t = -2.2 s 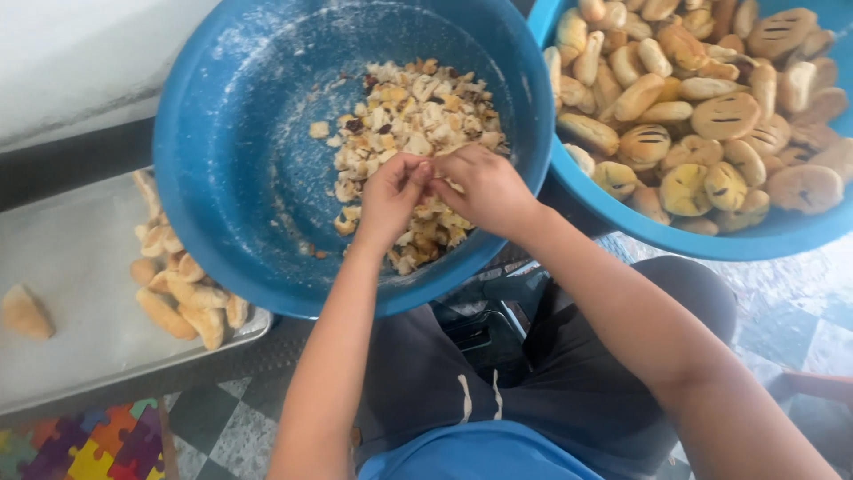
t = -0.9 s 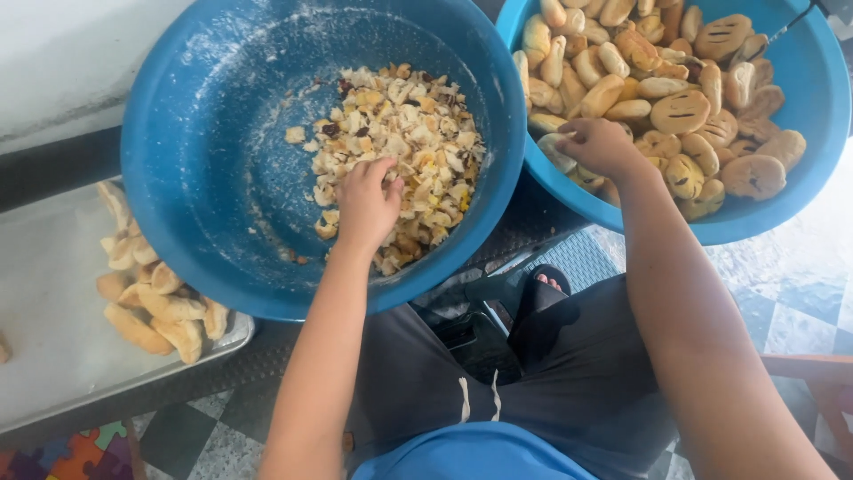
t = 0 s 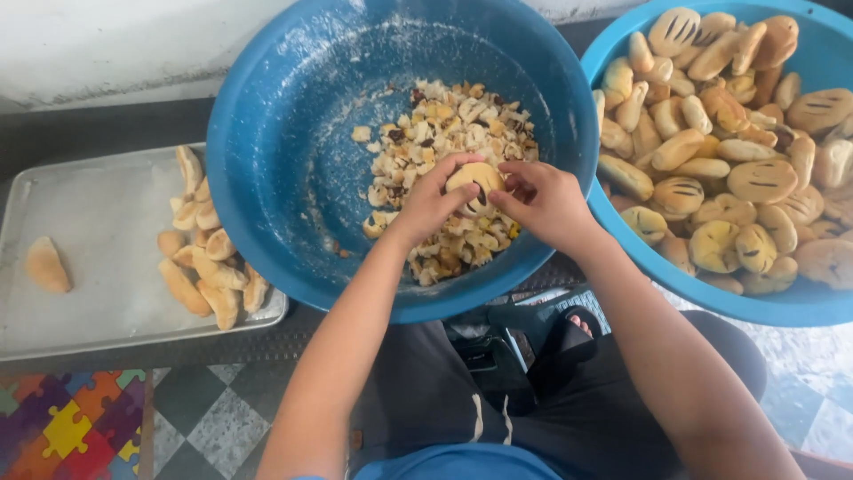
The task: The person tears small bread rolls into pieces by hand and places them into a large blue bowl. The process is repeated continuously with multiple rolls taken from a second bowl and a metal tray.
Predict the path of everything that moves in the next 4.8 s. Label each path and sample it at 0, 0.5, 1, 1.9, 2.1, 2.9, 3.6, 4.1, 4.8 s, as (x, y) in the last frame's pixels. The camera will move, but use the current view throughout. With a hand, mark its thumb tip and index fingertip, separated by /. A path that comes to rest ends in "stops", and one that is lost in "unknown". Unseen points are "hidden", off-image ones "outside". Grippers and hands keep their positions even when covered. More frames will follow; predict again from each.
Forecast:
round slashed roll with purple filling: (475, 180) (472, 189) (472, 183) (455, 175) (467, 177) (457, 203) (472, 197) (459, 195) (464, 205)
left hand: (486, 185)/(485, 156) (501, 190)/(496, 174) (473, 163)/(477, 152) (441, 147)/(452, 154) (464, 160)/(471, 155) (472, 161)/(471, 179) (490, 202)/(494, 182) (474, 166)/(468, 142) (455, 159)/(456, 173)
right hand: (495, 195)/(501, 168) (491, 203)/(494, 199) (512, 186)/(495, 171) (504, 177)/(493, 173) (491, 197)/(490, 171) (486, 189)/(482, 176) (499, 197)/(492, 187) (509, 188)/(491, 169) (509, 197)/(490, 176)

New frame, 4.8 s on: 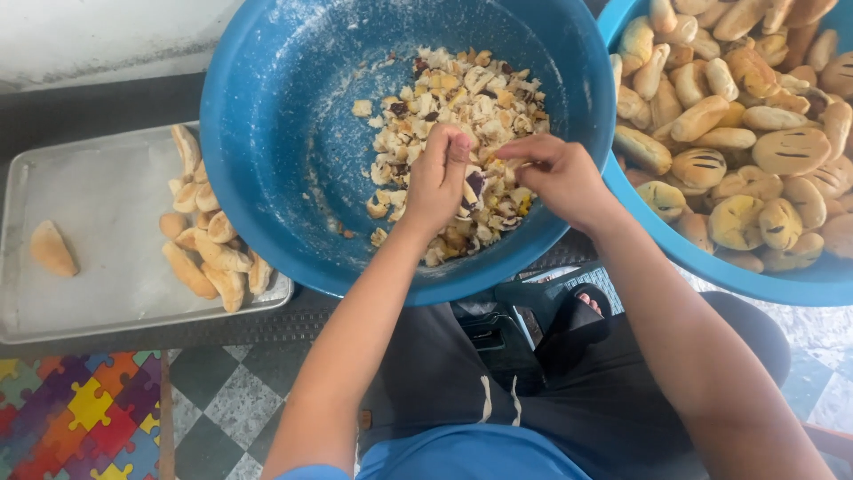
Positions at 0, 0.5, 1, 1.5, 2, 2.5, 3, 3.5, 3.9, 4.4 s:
round slashed roll with purple filling: (472, 184) (467, 191) (465, 180) (470, 192) (459, 178) (467, 184) (453, 174) (460, 171) (481, 153) (474, 142)
left hand: (461, 134)/(462, 149) (458, 132)/(467, 161) (438, 121)/(459, 154) (467, 129)/(479, 173) (441, 119)/(459, 155) (454, 121)/(472, 169) (412, 119)/(447, 156) (420, 116)/(449, 142) (507, 174)/(500, 153) (478, 142)/(483, 139)
right hand: (519, 174)/(499, 151) (483, 191)/(474, 184) (492, 180)/(483, 163) (475, 199)/(472, 193) (509, 186)/(480, 163) (469, 201)/(467, 198) (520, 167)/(492, 169) (478, 195)/(474, 173) (512, 165)/(505, 158) (499, 164)/(503, 147)

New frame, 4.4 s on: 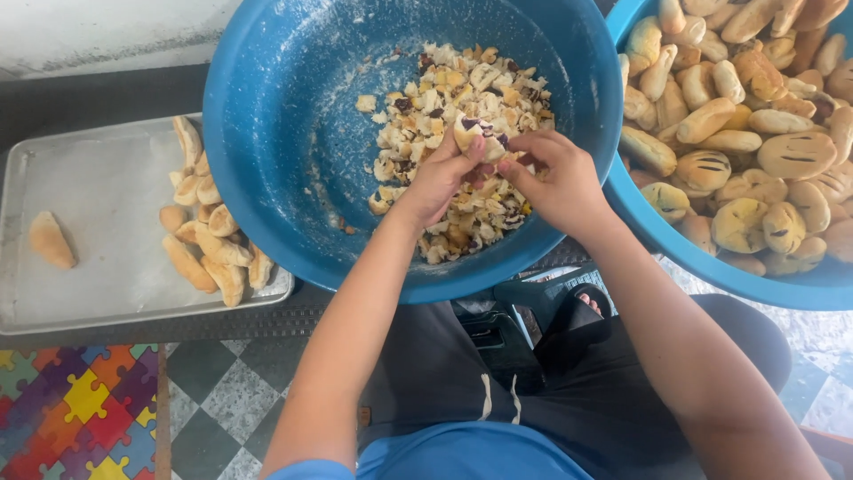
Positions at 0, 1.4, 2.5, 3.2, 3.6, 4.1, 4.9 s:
round slashed roll with purple filling: (480, 139) (492, 157) (487, 158) (485, 154) (482, 142) (499, 155) (478, 144)
left hand: (484, 140)/(488, 136) (498, 155)/(498, 169) (482, 144)/(490, 156) (496, 152)/(498, 153) (484, 142)/(491, 127) (504, 159)/(504, 153) (479, 153)/(484, 137)
right hand: (505, 162)/(509, 144) (511, 172)/(504, 160) (502, 167)/(498, 156) (496, 173)/(495, 158) (535, 156)/(502, 152) (512, 165)/(507, 149) (525, 148)/(498, 132)

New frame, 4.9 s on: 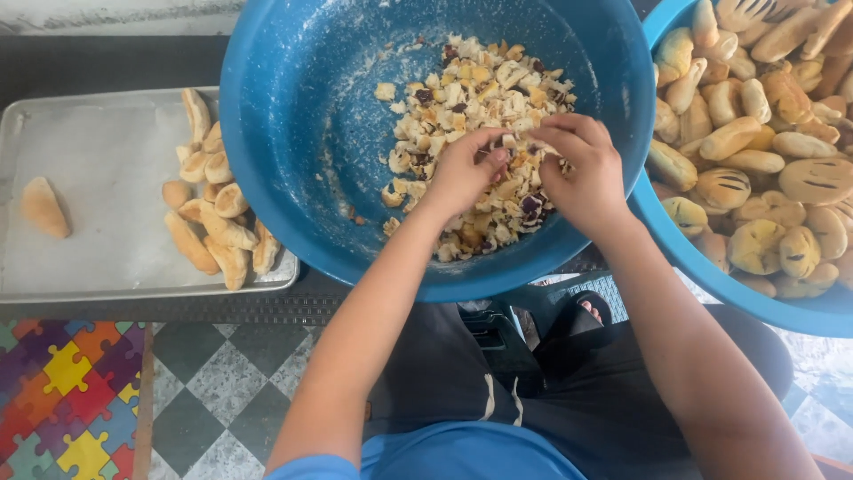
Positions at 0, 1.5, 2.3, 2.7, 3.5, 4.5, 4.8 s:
oblong yellow bread roll: (670, 164) hidden (449, 150) (458, 144) (470, 141) (466, 141) (458, 135)
left hand: (506, 152)/(512, 136) (514, 148)/(511, 121) (485, 163)/(471, 137) (490, 149)/(490, 143) (487, 146)/(479, 120) (489, 147)/(484, 131) (477, 132)/(472, 119)

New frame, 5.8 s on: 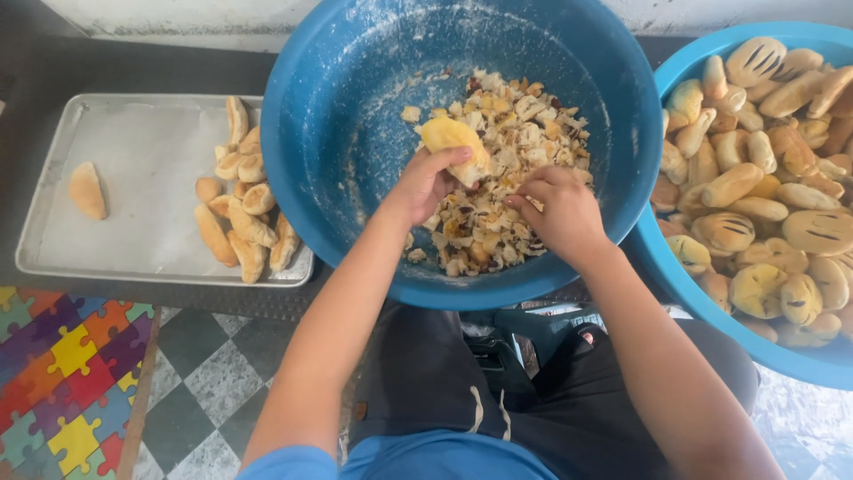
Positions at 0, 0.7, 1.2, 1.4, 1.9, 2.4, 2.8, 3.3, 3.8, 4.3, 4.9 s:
oblong yellow bread roll: (454, 147) (481, 170) (483, 172) (477, 172) (482, 188) (482, 180) (471, 183) (482, 201) (505, 200) (484, 208) (482, 197)
left hand: (474, 152)/(469, 141) (504, 195)/(496, 168) (495, 202)/(494, 153) (494, 201)/(491, 153) (504, 211)/(500, 169) (494, 198)/(492, 161) (493, 194)/(480, 162) (506, 209)/(507, 187) (513, 205)/(506, 204) (506, 206)/(507, 199) (485, 164)/(485, 161)
right hand: (511, 197)/(518, 188) (504, 195)/(508, 197) (541, 182)/(534, 167) (567, 172)/(565, 158) (515, 204)/(517, 191) (546, 174)/(545, 169) (529, 186)/(527, 171) (506, 200)/(507, 194) (519, 194)/(512, 193) (512, 199)/(506, 194) (502, 206)/(494, 183)

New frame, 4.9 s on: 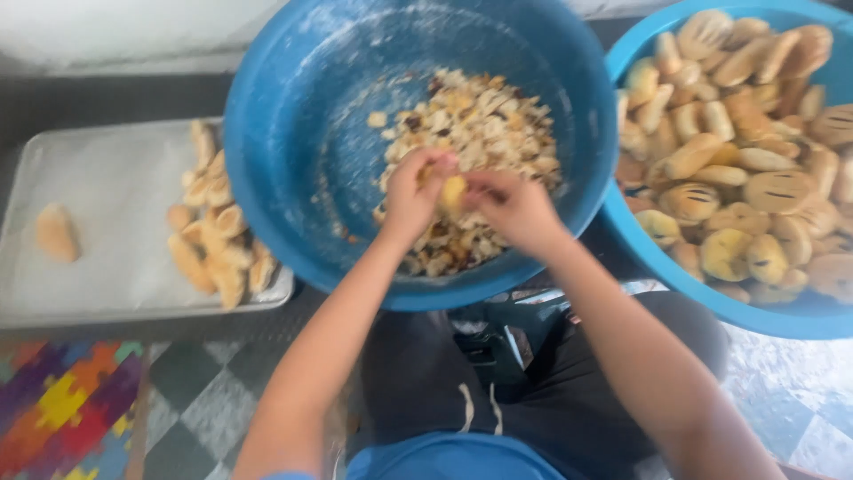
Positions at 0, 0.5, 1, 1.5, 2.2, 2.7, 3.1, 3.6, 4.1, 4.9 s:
left hand: (450, 161)/(450, 158) (467, 191)/(467, 180) (457, 161)/(448, 166) (467, 183)/(464, 177) (473, 196)/(464, 163) (463, 182)/(458, 161) (472, 182)/(467, 167) (460, 176)/(458, 161) (475, 201)/(472, 180) (477, 180)/(477, 170)
right hand: (471, 201)/(461, 179) (459, 211)/(471, 201) (477, 195)/(468, 168) (464, 197)/(465, 189) (477, 196)/(478, 181) (495, 181)/(478, 172) (477, 200)/(471, 185) (504, 175)/(489, 167) (477, 204)/(475, 199) (477, 208)/(474, 186)

